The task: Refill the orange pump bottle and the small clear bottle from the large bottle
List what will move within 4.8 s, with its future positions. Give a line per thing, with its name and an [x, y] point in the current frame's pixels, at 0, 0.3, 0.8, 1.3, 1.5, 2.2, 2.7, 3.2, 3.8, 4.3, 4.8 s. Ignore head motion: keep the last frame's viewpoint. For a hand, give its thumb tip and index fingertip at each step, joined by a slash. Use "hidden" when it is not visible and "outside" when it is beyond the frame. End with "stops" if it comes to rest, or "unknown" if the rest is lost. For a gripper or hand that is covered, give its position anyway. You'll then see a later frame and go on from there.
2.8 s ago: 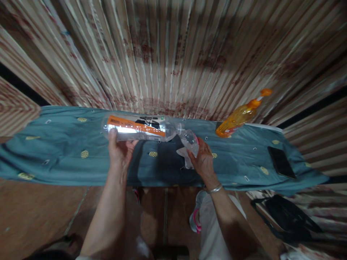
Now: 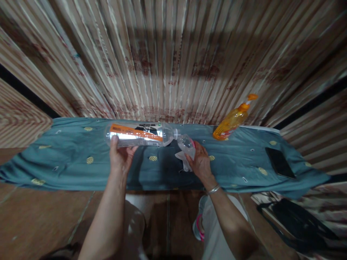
left hand: [115, 132]/[122, 130] [116, 132]/[123, 128] [117, 131]/[125, 129] [118, 132]/[124, 130] [118, 132]/[123, 129] [116, 132]/[122, 129] [117, 132]/[122, 129] [117, 132]/[122, 129] [117, 132]/[122, 129] [118, 133]/[123, 129] [123, 132]/[129, 130]

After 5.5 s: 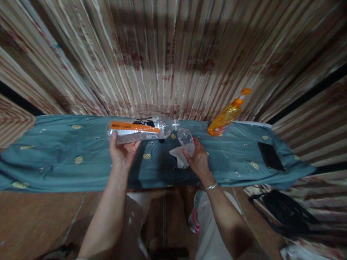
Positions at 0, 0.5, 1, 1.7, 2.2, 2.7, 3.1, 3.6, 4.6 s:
left hand: [116, 129]/[123, 126] [119, 129]/[122, 124] [119, 129]/[119, 124] [120, 127]/[120, 123] [124, 126]/[122, 121] [120, 127]/[121, 124] [120, 129]/[120, 124] [119, 130]/[119, 125] [117, 126]/[123, 124]

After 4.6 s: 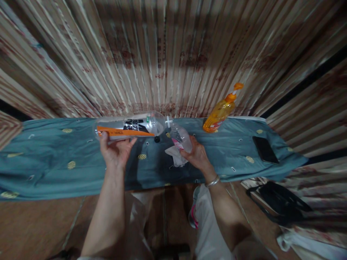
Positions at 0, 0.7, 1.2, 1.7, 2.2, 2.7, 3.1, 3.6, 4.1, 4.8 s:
left hand: [107, 128]/[113, 125] [113, 129]/[114, 128] [111, 129]/[112, 126] [111, 130]/[111, 122] [110, 132]/[109, 125] [110, 131]/[110, 124] [111, 131]/[113, 125] [113, 131]/[114, 125] stops

